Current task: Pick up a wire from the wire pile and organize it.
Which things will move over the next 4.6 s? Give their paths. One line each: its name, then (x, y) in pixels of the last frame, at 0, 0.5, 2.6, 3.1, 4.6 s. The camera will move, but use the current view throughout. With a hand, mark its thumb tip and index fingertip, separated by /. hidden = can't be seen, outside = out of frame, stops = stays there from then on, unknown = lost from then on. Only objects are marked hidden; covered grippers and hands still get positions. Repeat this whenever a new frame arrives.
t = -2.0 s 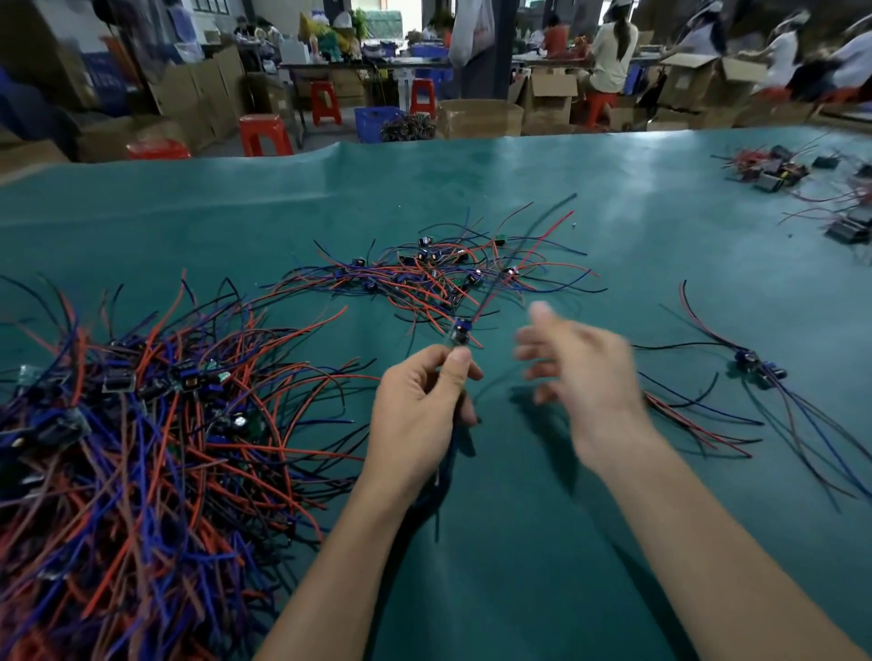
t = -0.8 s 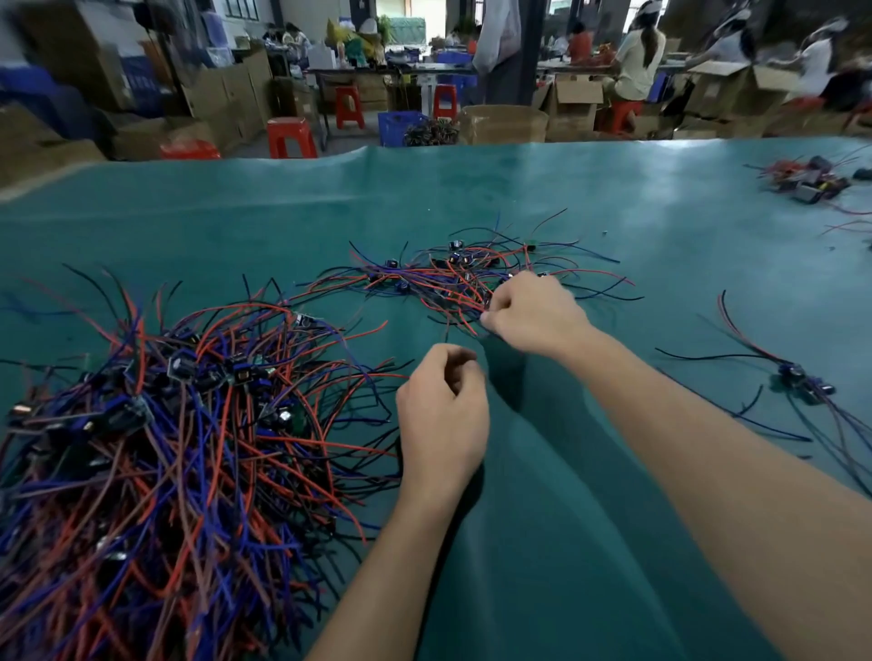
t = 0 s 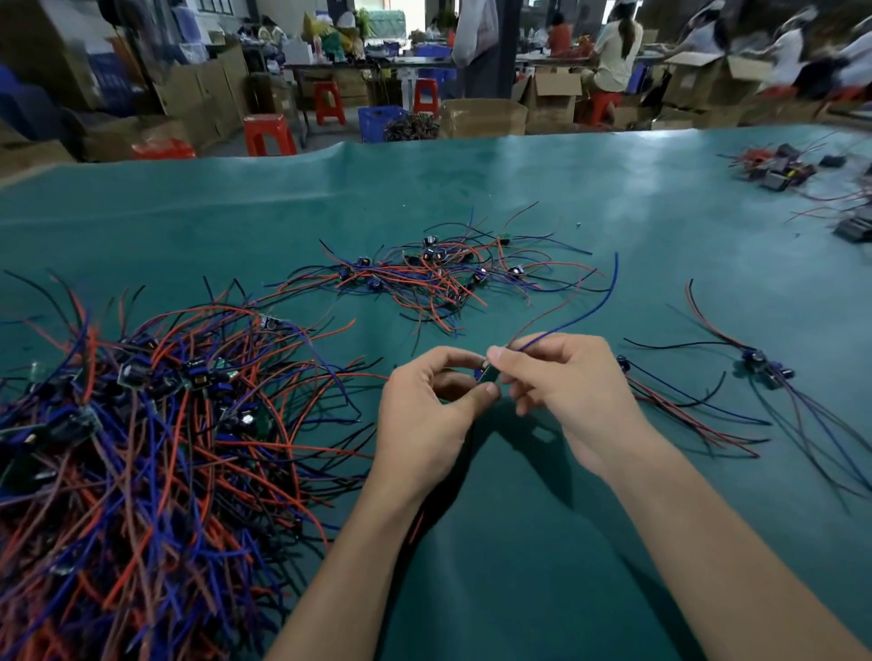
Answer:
small circuit board with colored wires: hidden hidden hidden (482, 323) (503, 364)
left hand: (497, 390)/(488, 371) (508, 397)/(492, 377) (475, 363)/(485, 370) (460, 346)/(475, 369) (491, 376)/(510, 386)
right hand: (489, 355)/(496, 372) (504, 361)/(496, 363) (418, 310)/(440, 288) (498, 318)/(518, 340) (505, 354)/(487, 347)

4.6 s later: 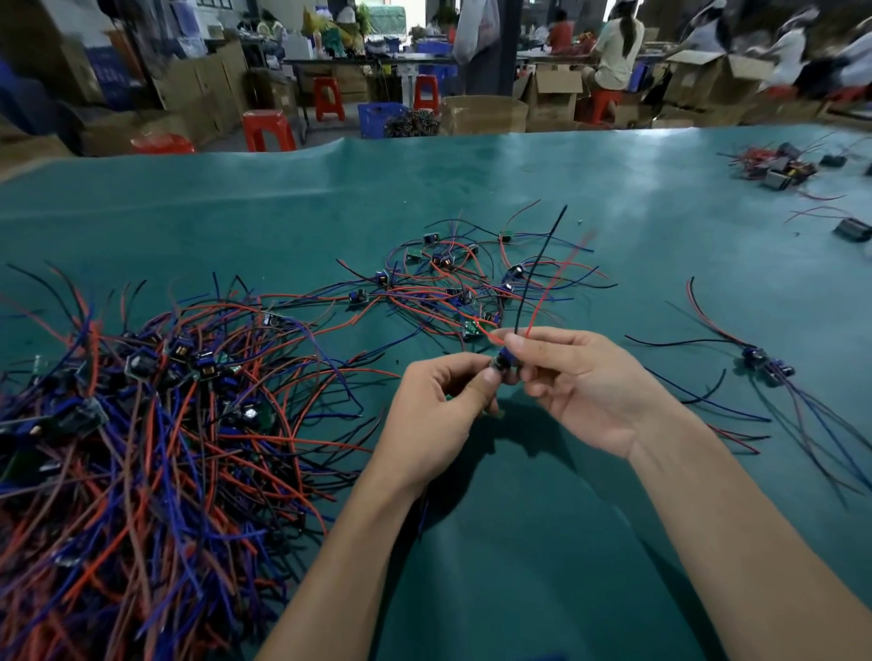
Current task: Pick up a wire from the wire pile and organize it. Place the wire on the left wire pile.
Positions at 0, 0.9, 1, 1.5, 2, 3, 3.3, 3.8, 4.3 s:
small circuit board with colored wires: (505, 360) (490, 330) (497, 336) (173, 293) hidden hidden hidden hidden hidden
small circuit board with colored wires: hidden hidden hidden hidden (497, 292) (479, 343) (498, 339) (545, 302) (491, 343)
left hand: (493, 372)/(512, 381) (478, 351)/(496, 366) (488, 355)/(505, 373) (475, 360)/(487, 375) (460, 364)/(468, 357) (453, 347)/(447, 342) (479, 363)/(483, 358) (458, 326)/(482, 359) (492, 361)/(497, 361)
right hand: (507, 349)/(489, 343) (505, 323)/(508, 344) (479, 347)/(490, 348) (280, 204)/(330, 237) (504, 276)/(505, 271) (490, 350)/(504, 347) (495, 354)/(501, 335) (545, 326)/(539, 298) (499, 360)/(491, 326)

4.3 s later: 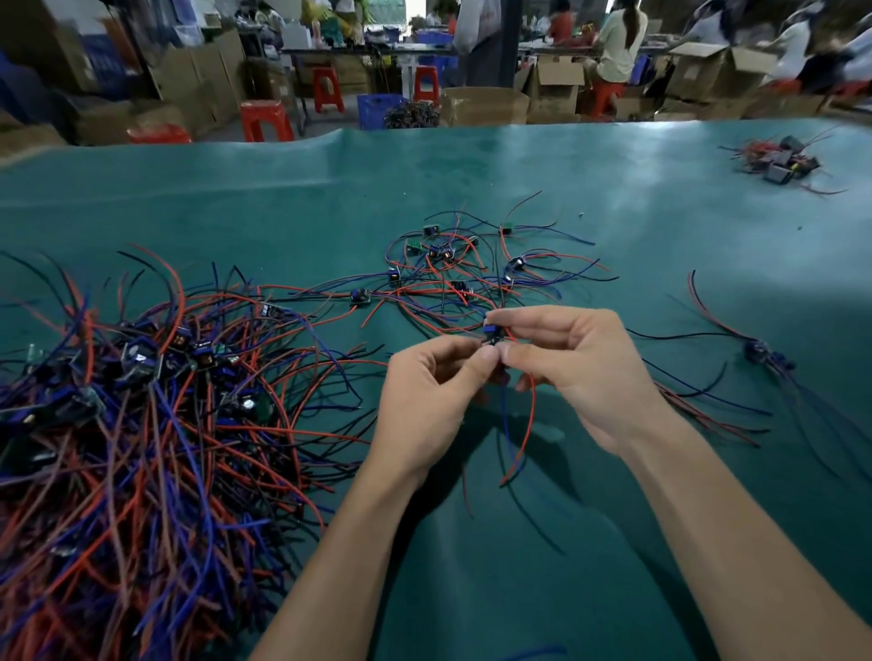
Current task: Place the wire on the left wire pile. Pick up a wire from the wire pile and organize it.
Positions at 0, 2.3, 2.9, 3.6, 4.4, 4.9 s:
small circuit board with colored wires: (463, 319) (463, 319) (572, 274) (472, 328) (466, 329) (463, 326)
left hand: (493, 352)/(498, 353) (431, 341)/(443, 348) (454, 346)/(465, 350) (466, 349)/(470, 344) (455, 350)/(479, 349) (458, 342)/(478, 350)
right hand: (500, 352)/(492, 317) (402, 237)/(398, 241) (572, 287)/(588, 265) (481, 344)/(487, 321) (489, 308)/(526, 306) (474, 324)/(470, 327)

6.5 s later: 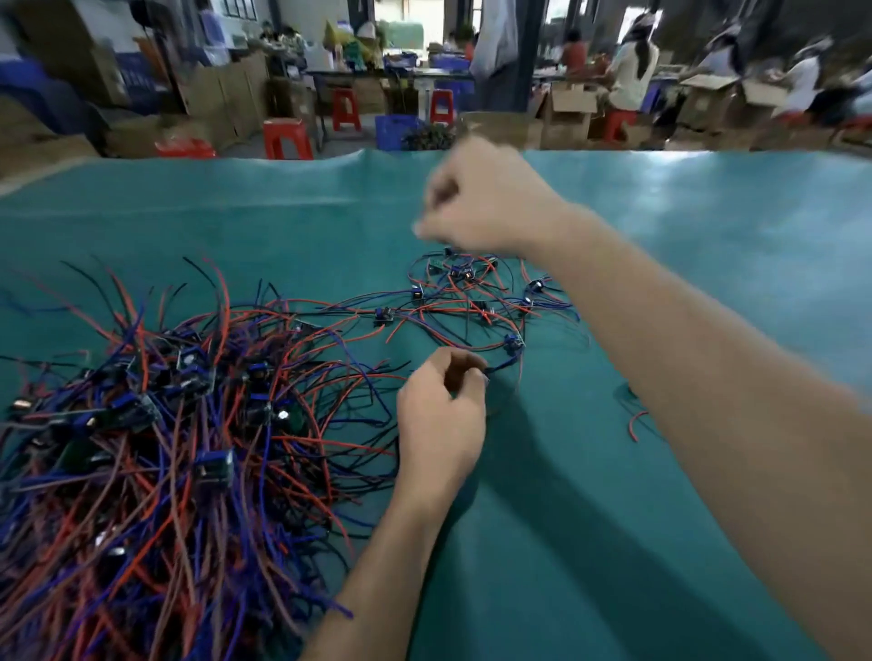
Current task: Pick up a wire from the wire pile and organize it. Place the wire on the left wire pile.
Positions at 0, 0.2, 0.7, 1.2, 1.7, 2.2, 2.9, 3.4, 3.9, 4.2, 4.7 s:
small circuit board with colored wires: (512, 343) (509, 348) (534, 356) (517, 397) (531, 370) (502, 346) outside stops
small circuit board with colored wires: (383, 316) (383, 316) (383, 316) (383, 316) (383, 316) (383, 316) (383, 316) (487, 287) (488, 362) (507, 372) (521, 367)
left hand: (473, 375)/(486, 372) (471, 375)/(481, 370) (521, 357)/(532, 379) (541, 393)/(509, 366) (514, 384)/(531, 398) (496, 366)/(514, 383) (477, 374)/(487, 384) (461, 349)/(468, 363) (493, 368)/(504, 357) (520, 382)/(509, 357) (521, 388)/(529, 384)
right hand: (446, 240)/(468, 237) (490, 345)/(521, 343) (526, 344)/(512, 348) (528, 383)/(509, 375) (529, 356)/(525, 373) (546, 327)/(538, 355) (360, 281)/(358, 274) (475, 287)/(508, 285) (510, 376)/(495, 363) (503, 368)/(510, 354) (519, 349)/(523, 350)

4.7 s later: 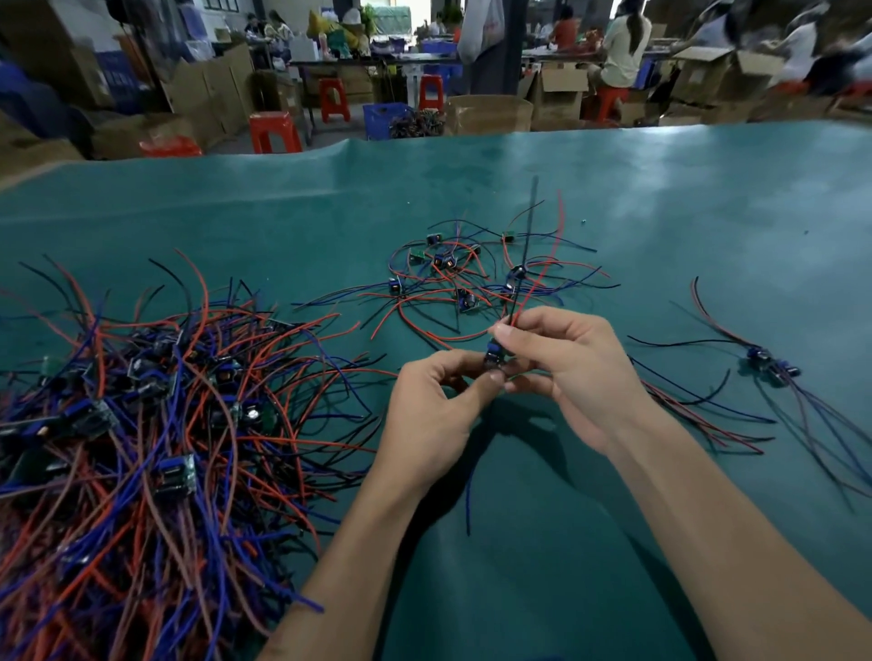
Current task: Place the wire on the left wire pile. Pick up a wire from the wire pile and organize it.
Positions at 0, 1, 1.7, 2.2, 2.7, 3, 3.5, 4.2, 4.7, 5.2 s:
small circuit board with colored wires: (495, 354) (580, 154) hidden hidden hidden hidden hidden hidden hidden hidden
small circuit board with colored wires: hidden hidden (468, 296) (503, 272) (461, 339) (484, 351) (477, 338) (667, 254) (697, 354) (697, 354)
left hand: (498, 375)/(505, 371) (502, 365)/(503, 375) (475, 367)/(479, 354) (468, 327)/(486, 346) (469, 349)/(477, 346) (486, 371)/(499, 359) (473, 358)/(483, 366) (510, 385)/(517, 397) (479, 371)/(492, 369) (470, 371)/(486, 369)
right hand: (493, 336)/(497, 336) (553, 169)/(568, 157) (466, 308)/(474, 298) (487, 261)/(513, 265) (470, 336)/(468, 334) (476, 334)/(471, 332) (638, 277)/(633, 296) (671, 242)/(673, 257) (485, 300)/(522, 298) (498, 276)/(547, 272)

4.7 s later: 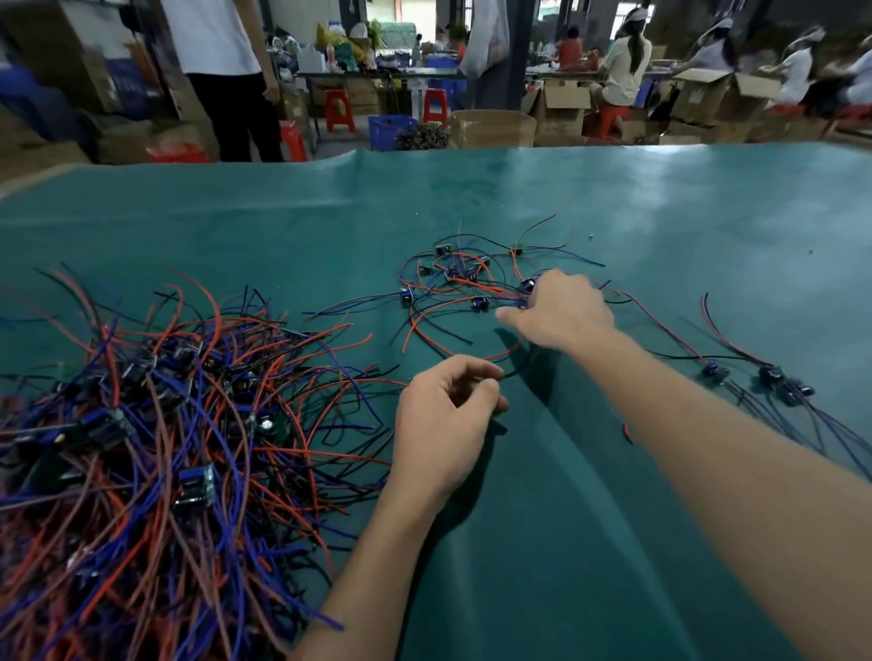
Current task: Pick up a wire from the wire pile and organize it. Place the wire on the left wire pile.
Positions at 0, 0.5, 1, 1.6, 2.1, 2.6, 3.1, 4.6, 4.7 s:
small circuit board with colored wires: (527, 285) (527, 285) (538, 291) (521, 376) (493, 353) (457, 142) (167, 376) stops
small circuit board with colored wires: (480, 303) (480, 303) (480, 303) (480, 303) (480, 303) (480, 303) (474, 304) (738, 314) (850, 323)
left hand: (493, 384)/(507, 382) (483, 384)/(499, 382) (471, 365)/(484, 366) (504, 382)/(513, 397) (480, 366)/(493, 376) (508, 376)/(516, 393) (474, 375)/(487, 371) (488, 370)/(499, 367) (484, 364)/(492, 360)
right hand: (496, 312)/(532, 311) (508, 289)/(556, 286) (544, 297)/(559, 299) (518, 356)/(507, 360) (667, 302)/(660, 315) (434, 161)/(431, 161) (473, 315)/(476, 303) (809, 239)/(792, 253) (835, 198)/(806, 224)

